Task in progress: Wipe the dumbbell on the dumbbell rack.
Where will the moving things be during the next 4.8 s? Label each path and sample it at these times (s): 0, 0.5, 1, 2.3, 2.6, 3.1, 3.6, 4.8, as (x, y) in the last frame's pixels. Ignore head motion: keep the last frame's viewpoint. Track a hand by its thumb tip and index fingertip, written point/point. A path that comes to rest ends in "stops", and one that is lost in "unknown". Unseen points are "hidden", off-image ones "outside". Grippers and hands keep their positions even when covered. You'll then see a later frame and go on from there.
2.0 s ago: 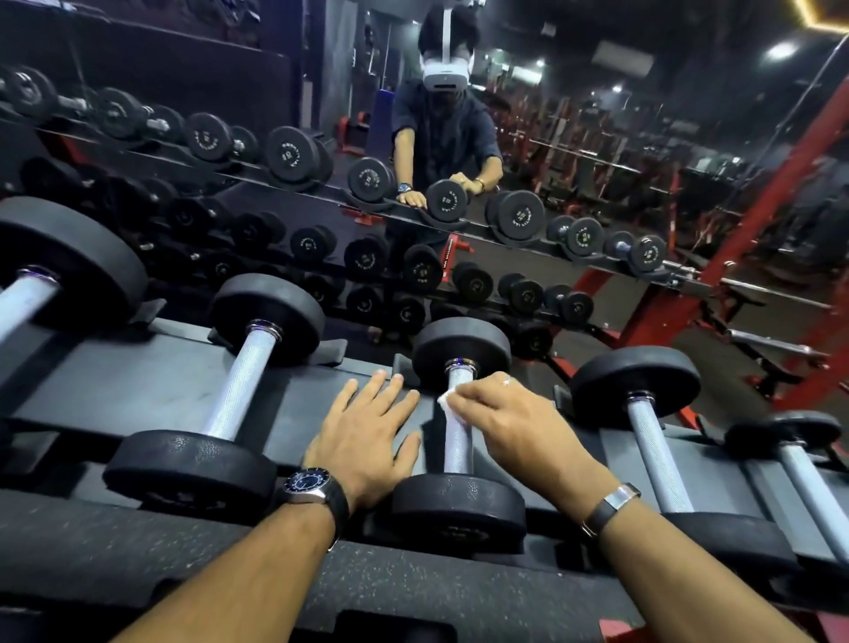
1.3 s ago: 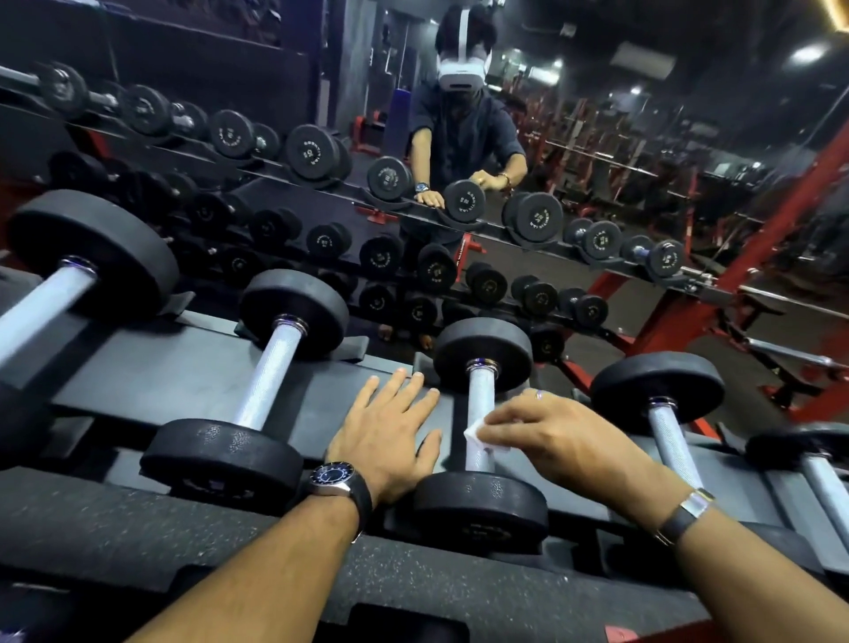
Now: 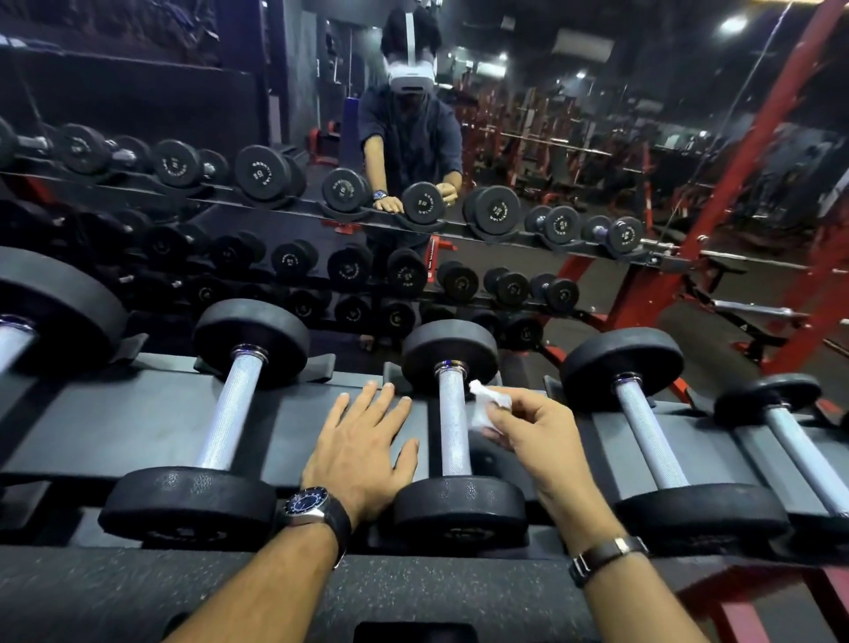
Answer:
small white wipe: (487, 404) (466, 394) (469, 393) (470, 397) (477, 459) (473, 392) (466, 414) (481, 444)
right hand: (485, 408)/(477, 391) (473, 402)/(461, 385) (477, 405)/(462, 387) (474, 407)/(452, 388) (465, 473)/(475, 469) (464, 416)/(453, 410) (454, 434)/(437, 429) (482, 462)/(454, 447)

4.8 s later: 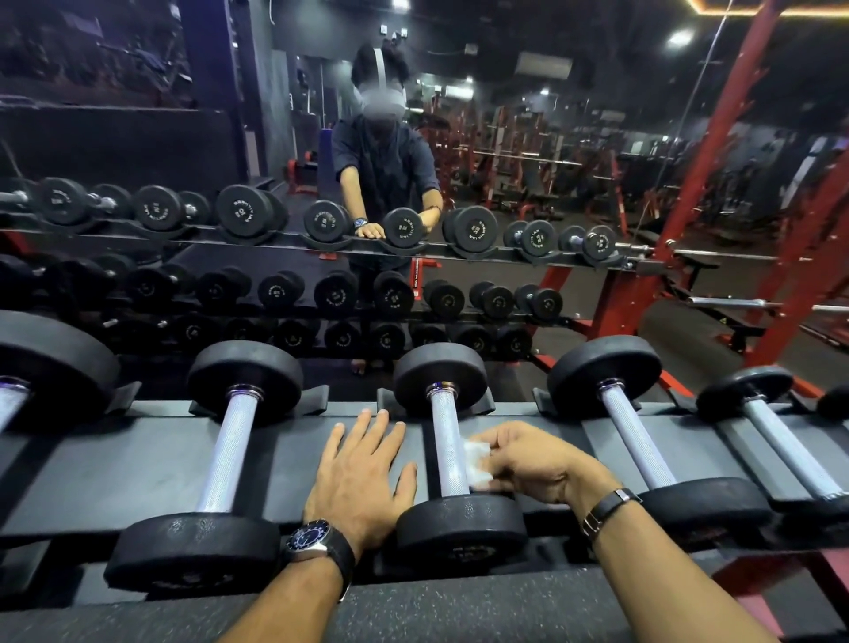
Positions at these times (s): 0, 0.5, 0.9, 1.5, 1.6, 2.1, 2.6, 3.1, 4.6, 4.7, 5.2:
small white wipe: (478, 463) (462, 421) (469, 468) (461, 393) (453, 384) (416, 429) (419, 433) (425, 448) (423, 463) (442, 438) (517, 454)
left hand: (408, 468)/(396, 434) (409, 464)/(398, 421) (410, 463)/(399, 418) (409, 465)/(399, 424) (410, 465)/(401, 420) (408, 465)/(397, 426) (407, 465)/(397, 429) (407, 461)/(396, 416) (407, 467)/(396, 423) (409, 469)/(398, 424) (411, 453)/(399, 417)
right hand: (480, 480)/(451, 468) (449, 449)/(433, 434) (475, 505)/(443, 491) (485, 413)/(449, 388) (470, 403)/(444, 375) (437, 427)/(439, 433) (421, 428)/(434, 433) (438, 440)/(440, 445) (444, 440)/(413, 458) (469, 428)/(440, 426) (516, 459)/(505, 449)

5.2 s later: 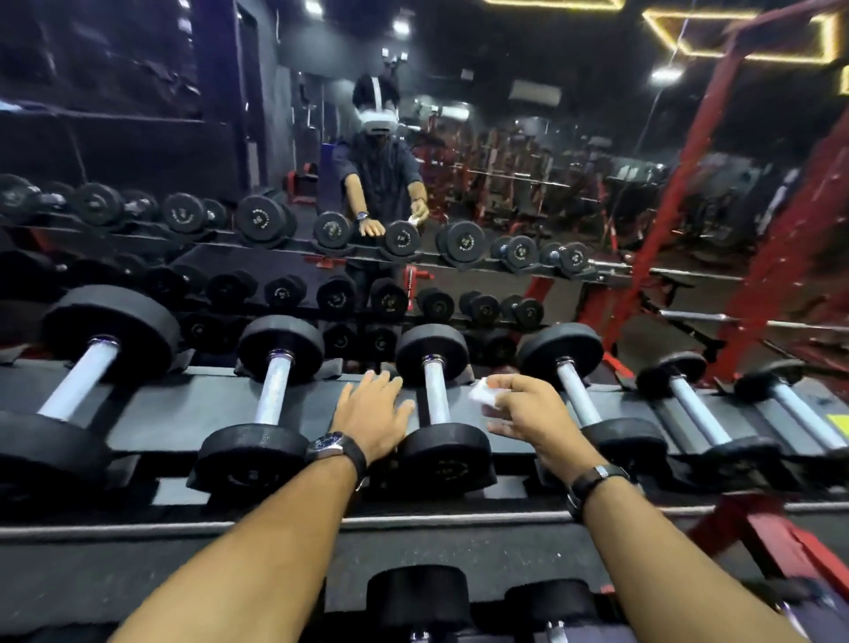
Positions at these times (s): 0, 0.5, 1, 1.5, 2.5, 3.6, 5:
small white wipe: (486, 394) (588, 378) (628, 364) (590, 361) (573, 383) (579, 392) (604, 419)
left hand: (409, 399)/(399, 376) (522, 392)/(504, 355) (556, 398)/(552, 373) (555, 416)/(534, 414) (550, 414)/(533, 402) stops
right hand: (485, 398)/(477, 390) (581, 389)/(587, 400) (631, 365)/(646, 384) (603, 368)/(586, 363) (601, 388)/(577, 388) (603, 390)/(581, 395) (615, 419)/(607, 426)

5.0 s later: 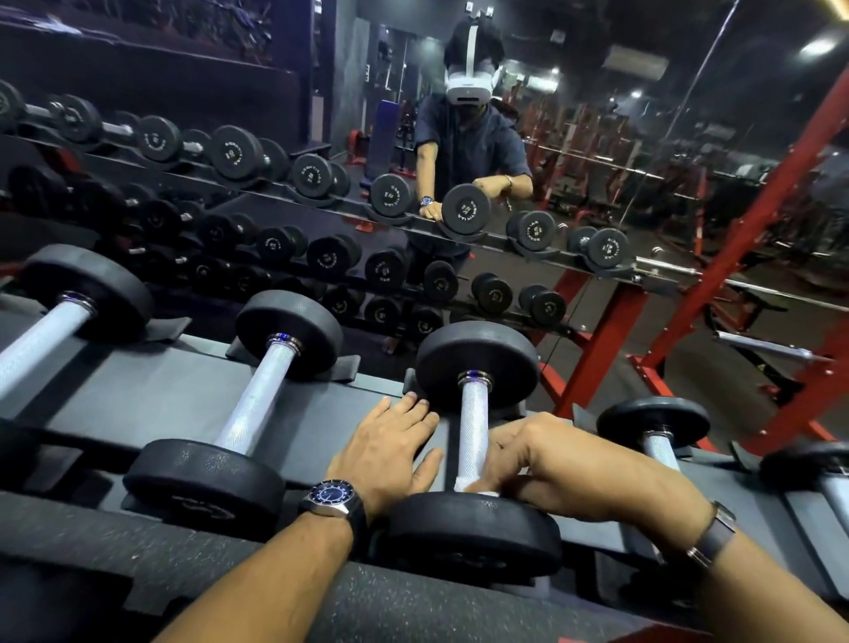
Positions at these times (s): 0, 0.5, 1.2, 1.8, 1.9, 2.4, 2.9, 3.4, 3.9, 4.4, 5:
small white wipe: (471, 488) (494, 422) (497, 412) (498, 414) (498, 414) (493, 405) stops
right hand: (492, 492)/(469, 501) (494, 433)/(480, 415) (493, 421)/(486, 408) (493, 426)/(488, 411) (493, 425)/(490, 411) (494, 420)/(486, 395) (493, 422)/(485, 396) (492, 423)/(484, 397) (492, 424)/(484, 399) (494, 418)/(485, 392) (494, 415)/(487, 398)

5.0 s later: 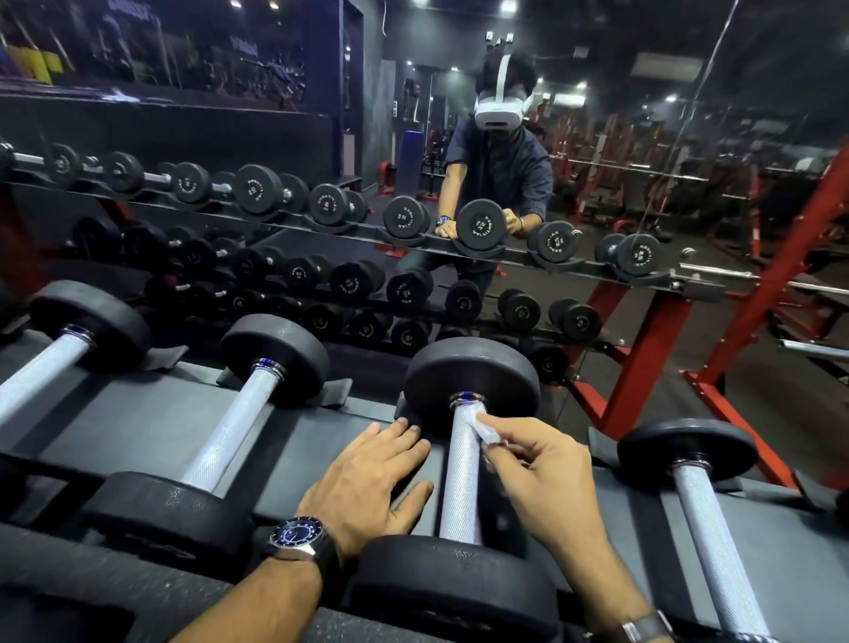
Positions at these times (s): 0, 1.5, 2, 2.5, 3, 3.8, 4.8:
small white wipe: (483, 428) (488, 537) (485, 460) (462, 468) (443, 475) (441, 476) hidden
left hand: (423, 482)/(422, 445) (425, 482)/(423, 445) (425, 484)/(422, 445) (424, 484)/(422, 446) (423, 485)/(422, 447) (422, 483)/(421, 449) (419, 487)/(415, 462)
right hand: (485, 442)/(473, 422) (480, 551)/(481, 545) (468, 467)/(453, 453) (462, 488)/(443, 465) (451, 495)/(436, 478) (445, 499)/(432, 486) (436, 458)/(448, 454)

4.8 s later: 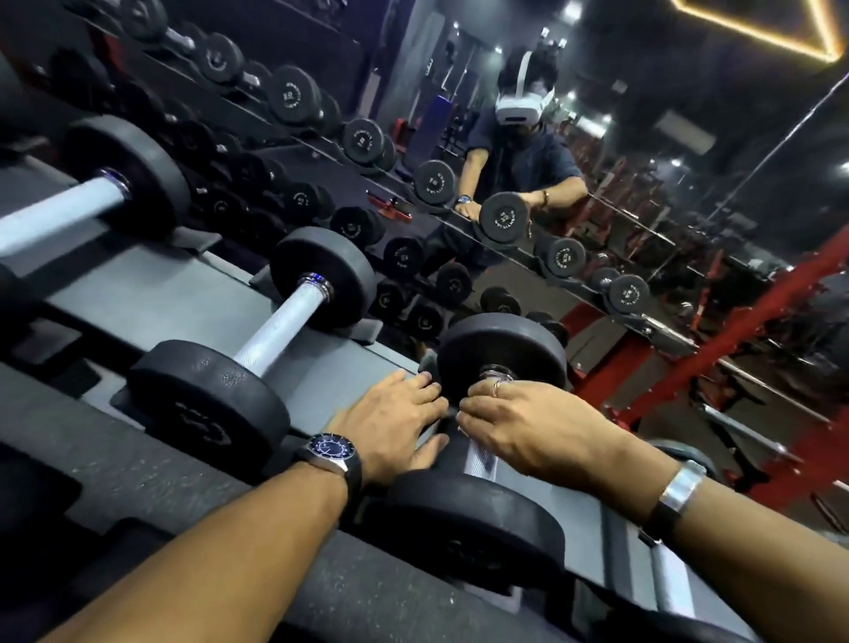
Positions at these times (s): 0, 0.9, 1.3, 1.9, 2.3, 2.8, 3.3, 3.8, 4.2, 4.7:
small white wipe: hidden (470, 460) (469, 463) (486, 454) (498, 449) (586, 418) (717, 497) (779, 550) (761, 535) (662, 495)
left hand: (438, 438)/(430, 415) (449, 436)/(436, 416) (446, 436)/(438, 405) (445, 438)/(433, 410) (448, 440)/(430, 412) (449, 402)/(429, 378) (604, 515)/(599, 458) (607, 561)/(594, 540) (631, 549)/(605, 501) (643, 553)/(612, 485)
right hand: (471, 416)/(472, 416) (484, 437)/(466, 445) (495, 442)/(465, 456) (477, 469)/(476, 481) (521, 448)/(487, 446) (605, 456)/(588, 403) (693, 512)/(684, 501) (771, 548)/(795, 574) (749, 529)/(771, 528) (672, 520)/(660, 513)

